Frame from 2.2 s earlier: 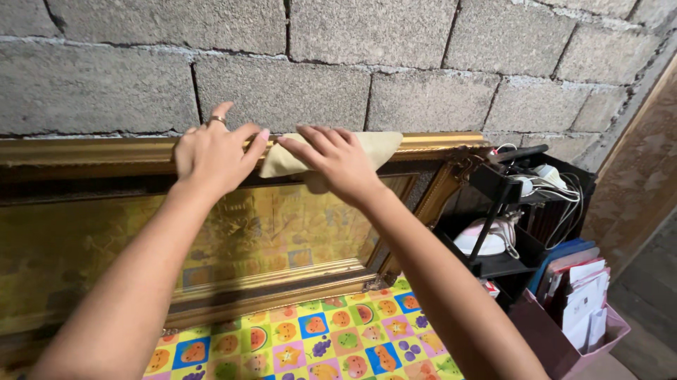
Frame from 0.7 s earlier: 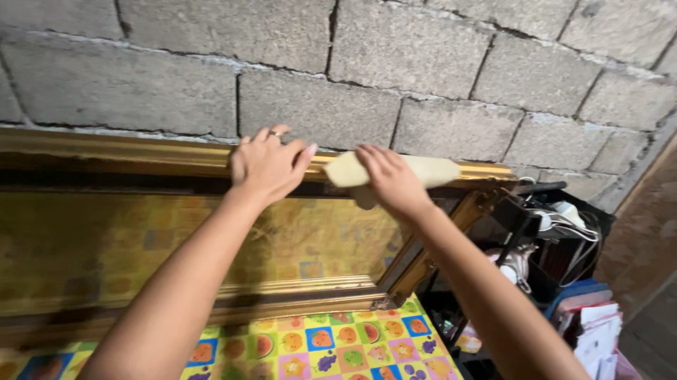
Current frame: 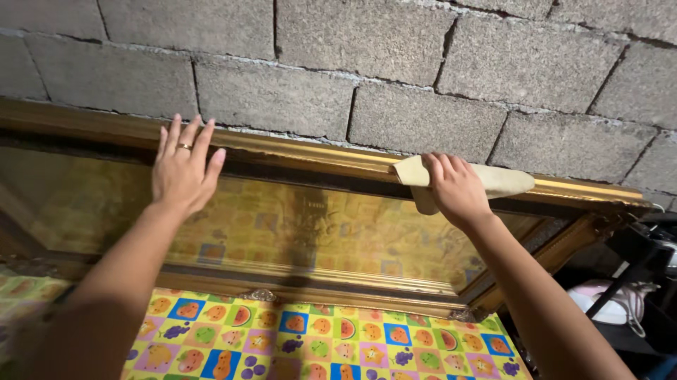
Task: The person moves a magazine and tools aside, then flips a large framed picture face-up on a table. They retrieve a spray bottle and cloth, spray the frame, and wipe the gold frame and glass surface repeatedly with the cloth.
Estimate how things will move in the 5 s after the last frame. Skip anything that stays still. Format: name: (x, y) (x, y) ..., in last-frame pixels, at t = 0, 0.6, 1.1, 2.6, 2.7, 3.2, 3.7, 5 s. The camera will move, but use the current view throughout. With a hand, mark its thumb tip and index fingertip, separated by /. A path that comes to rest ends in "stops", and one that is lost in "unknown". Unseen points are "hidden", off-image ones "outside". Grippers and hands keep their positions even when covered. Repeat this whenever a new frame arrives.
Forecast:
beige cleaning cloth: (460, 180) (341, 167) (284, 160) (245, 151) (249, 149) (252, 163) (169, 151) (159, 141)
large gold-framed picture: (280, 227) (251, 225) (231, 225) (237, 223) (237, 221) (211, 227) (159, 214) (170, 213)
left hand: (222, 151)/(210, 119) (233, 157)/(228, 128) (222, 152)/(219, 120) (97, 136)/(90, 117) (94, 137)/(88, 115) (89, 158)/(84, 124) (63, 159)/(71, 118) outside
right hand: (431, 179)/(428, 156) (306, 169)/(306, 144) (236, 162)/(234, 134) (234, 156)/(228, 133) (238, 151)/(233, 133) (231, 162)/(223, 141) (121, 154)/(119, 119) (148, 146)/(132, 116)

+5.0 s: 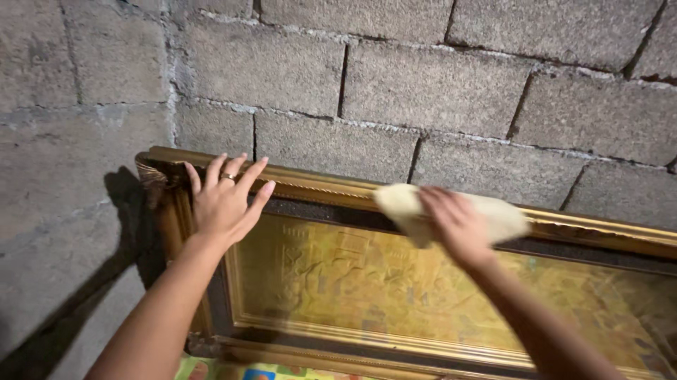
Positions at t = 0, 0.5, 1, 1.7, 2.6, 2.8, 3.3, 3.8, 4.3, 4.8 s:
beige cleaning cloth: (450, 215) (296, 188) (365, 192) (328, 186) (237, 162) (247, 169) (238, 162) (213, 154) (201, 216) (201, 186)
large gold-framed picture: (497, 301) (467, 282) (475, 276) (450, 271) (388, 245) (395, 251) (390, 244) (367, 234) (360, 233) (359, 231)
left hand: (271, 185)/(263, 158) (249, 189)/(226, 145) (198, 180)/(198, 155) (176, 165)/(156, 141) (174, 163)/(149, 135) (171, 166)/(150, 138) (149, 141)/(149, 133) (142, 139)/(146, 128) (174, 136)/(178, 138) (169, 133)/(177, 134)
right hand: (424, 218)/(421, 188) (257, 189)/(253, 164) (349, 207)/(329, 167) (295, 190)/(294, 163) (197, 160)/(191, 140) (243, 169)/(229, 146) (230, 164)/(224, 139) (175, 160)/(166, 128) (196, 234)/(177, 204) (180, 199)/(176, 175)

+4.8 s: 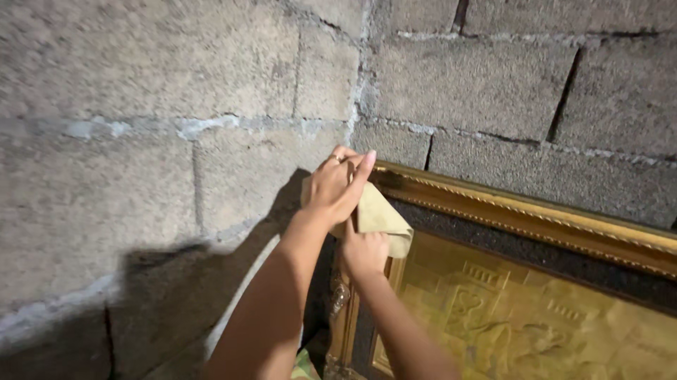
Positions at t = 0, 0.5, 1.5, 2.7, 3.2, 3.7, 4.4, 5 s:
beige cleaning cloth: (370, 216) (377, 235) (551, 251) outside outside outside outside outside
large gold-framed picture: (608, 338) (643, 361) outside outside outside outside outside outside
left hand: (370, 159)/(368, 161) (372, 159)/(366, 160) (361, 174)/(362, 164) (581, 267)/(554, 218) (563, 265)/(540, 222) (665, 250)/(599, 201) outside outside
right hand: (348, 226)/(350, 201) (368, 259)/(369, 257) (598, 261)/(594, 229) outside outside outside outside outside

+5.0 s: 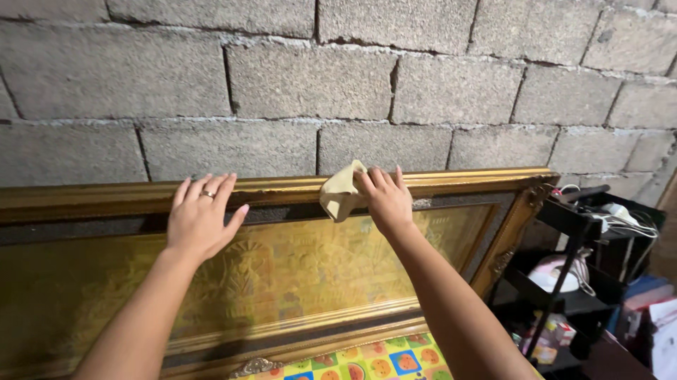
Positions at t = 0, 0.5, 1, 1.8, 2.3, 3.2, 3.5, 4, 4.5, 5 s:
beige cleaning cloth: (345, 191) (360, 191) (440, 179) (476, 164) (464, 158) (471, 180) (514, 198) (570, 263) outside outside
large gold-framed picture: (227, 285) (235, 290) (260, 270) (252, 263) (248, 257) (249, 265) stops
left hand: (245, 208)/(232, 174) (310, 208)/(297, 169) (315, 191)/(290, 164) (309, 176)/(281, 156) (310, 171)/(281, 148) (405, 215)/(379, 188) (531, 216)/(495, 189) (567, 252)/(545, 242) outside outside
right hand: (365, 191)/(358, 171) (387, 191)/(375, 173) (461, 177)/(452, 163) (489, 166)/(486, 151) (479, 159)/(475, 146) (480, 185)/(479, 167) (524, 199)/(518, 177) (657, 294)/(672, 244) outside outside

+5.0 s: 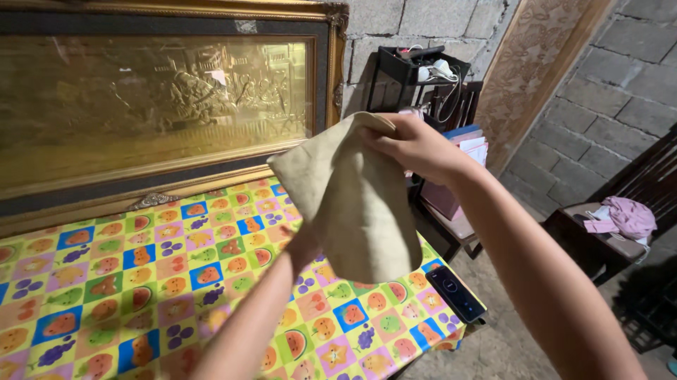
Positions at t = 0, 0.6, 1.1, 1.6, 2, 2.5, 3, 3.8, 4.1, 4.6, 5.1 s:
beige cleaning cloth: (351, 195) (340, 220) (302, 233) (296, 244) (287, 252) (278, 207) (286, 190) (243, 157) (229, 154) (232, 162) (266, 186)
spray bottle of blue cleaner: (339, 237) (339, 237) (339, 237) (337, 227) (337, 231) (370, 193) (379, 200) (359, 178) (350, 185) (354, 205) (337, 219)
left hand: (340, 196)/(352, 183) (341, 204)/(348, 194) (289, 217)/(291, 208) (282, 230)/(282, 222) (274, 239)/(272, 230) (275, 196)/(275, 187) (283, 179)/(281, 168) (242, 145)/(239, 132) (229, 142)/(224, 128) (229, 146)/(223, 133) (266, 175)/(266, 164)
right hand: (367, 138)/(363, 144) (353, 170)/(359, 170) (359, 193)/(350, 180) (327, 235)/(326, 199) (322, 227)/(320, 210) (358, 179)/(347, 167) (359, 181)/(347, 172) (331, 157)/(318, 150) (323, 162)/(315, 166) (337, 183)/(321, 174) (317, 211)/(320, 198)

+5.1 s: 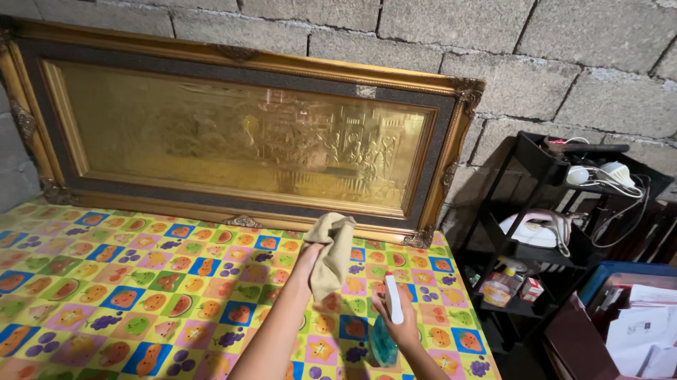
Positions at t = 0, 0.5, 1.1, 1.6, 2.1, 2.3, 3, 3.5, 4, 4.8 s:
beige cleaning cloth: (329, 251) (345, 254) (375, 266) (364, 245) (319, 271) (305, 284) outside outside (279, 375) (364, 304)
spray bottle of blue cleaner: (386, 327) (388, 341) (385, 348) stops
left hand: (333, 240)/(338, 227) (337, 239)/(353, 234) (326, 226)/(369, 231) (327, 213)/(371, 217) (289, 211)/(319, 220) (260, 200)/(279, 204) (165, 311)/(98, 233) outside outside (329, 269)/(334, 275)
right hand: (373, 301)/(384, 285) (373, 330)/(393, 295) (414, 300)/(423, 275) (365, 256)/(370, 251) (355, 262)/(356, 270) (337, 259)/(346, 257) outside/(341, 347) outside (362, 321)/(318, 316) (407, 256)/(391, 259)

